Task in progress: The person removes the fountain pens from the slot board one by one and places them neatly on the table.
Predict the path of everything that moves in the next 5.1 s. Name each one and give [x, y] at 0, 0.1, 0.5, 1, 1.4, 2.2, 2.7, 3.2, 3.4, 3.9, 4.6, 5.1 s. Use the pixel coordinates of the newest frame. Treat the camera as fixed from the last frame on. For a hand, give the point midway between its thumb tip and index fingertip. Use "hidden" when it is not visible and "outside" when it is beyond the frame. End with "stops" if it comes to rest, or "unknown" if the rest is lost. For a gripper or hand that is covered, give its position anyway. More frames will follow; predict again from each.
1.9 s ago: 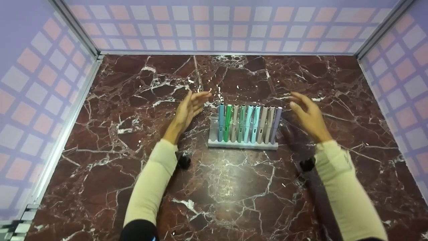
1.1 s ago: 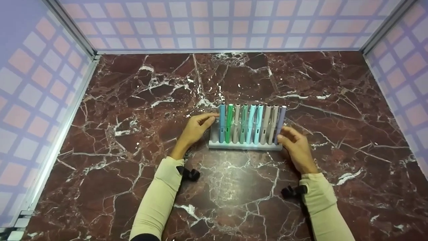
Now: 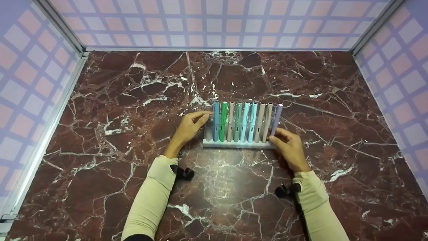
purple fountain pen: [276, 123] [277, 123] [281, 123] [289, 125] [288, 125] [295, 134] [293, 146] [274, 157] [253, 163] [219, 167] [202, 171] [202, 171]
right hand: [266, 131] [267, 130] [273, 128] [281, 125] [283, 124] [290, 130] [287, 141] [269, 153] [250, 159] [214, 164] [197, 168] [198, 168]

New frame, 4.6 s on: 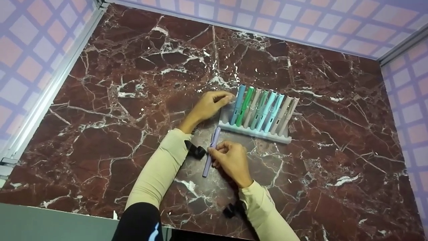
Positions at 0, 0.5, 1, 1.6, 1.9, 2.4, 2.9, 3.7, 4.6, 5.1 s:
right hand: [208, 148] [209, 149] [209, 147] [265, 130] [294, 119] [282, 119] [283, 119] [282, 119] [284, 118] [287, 118]

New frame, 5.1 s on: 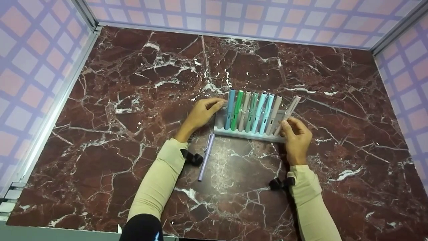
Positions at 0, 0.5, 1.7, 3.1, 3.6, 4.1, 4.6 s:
beige fountain pen: [287, 116] [290, 116] [303, 119] [307, 128] [307, 133] [305, 135] [299, 142]
right hand: [281, 117] [284, 117] [297, 119] [302, 128] [301, 133] [299, 134] [293, 142]

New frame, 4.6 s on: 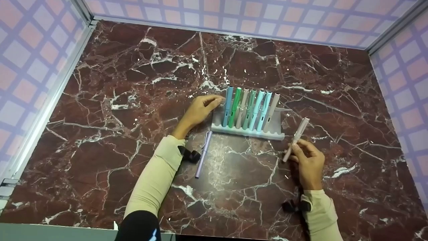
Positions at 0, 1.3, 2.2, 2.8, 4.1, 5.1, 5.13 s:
beige fountain pen: [296, 140] [253, 140] [226, 131] [220, 130] [215, 157] stops
right hand: [290, 139] [249, 139] [223, 131] [216, 131] [212, 158] stops

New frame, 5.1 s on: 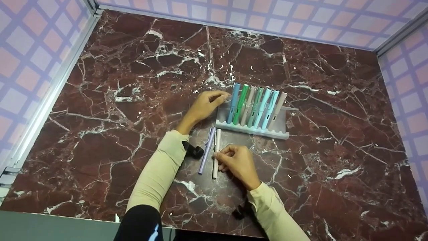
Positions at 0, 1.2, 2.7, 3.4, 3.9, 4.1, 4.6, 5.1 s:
right hand: [214, 154] [216, 153] [217, 151] [259, 127] [275, 114] stops

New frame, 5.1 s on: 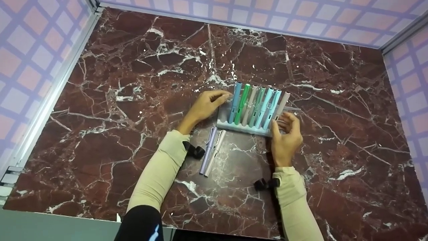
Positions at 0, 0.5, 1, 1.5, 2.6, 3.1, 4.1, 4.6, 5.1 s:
dusty pink fountain pen: [280, 110] [280, 112] [280, 112] [282, 112] [293, 114] [308, 117] [308, 128] [305, 131] [297, 131]
right hand: [276, 114] [276, 114] [275, 113] [277, 114] [290, 114] [303, 116] [304, 127] [302, 130] [292, 131]

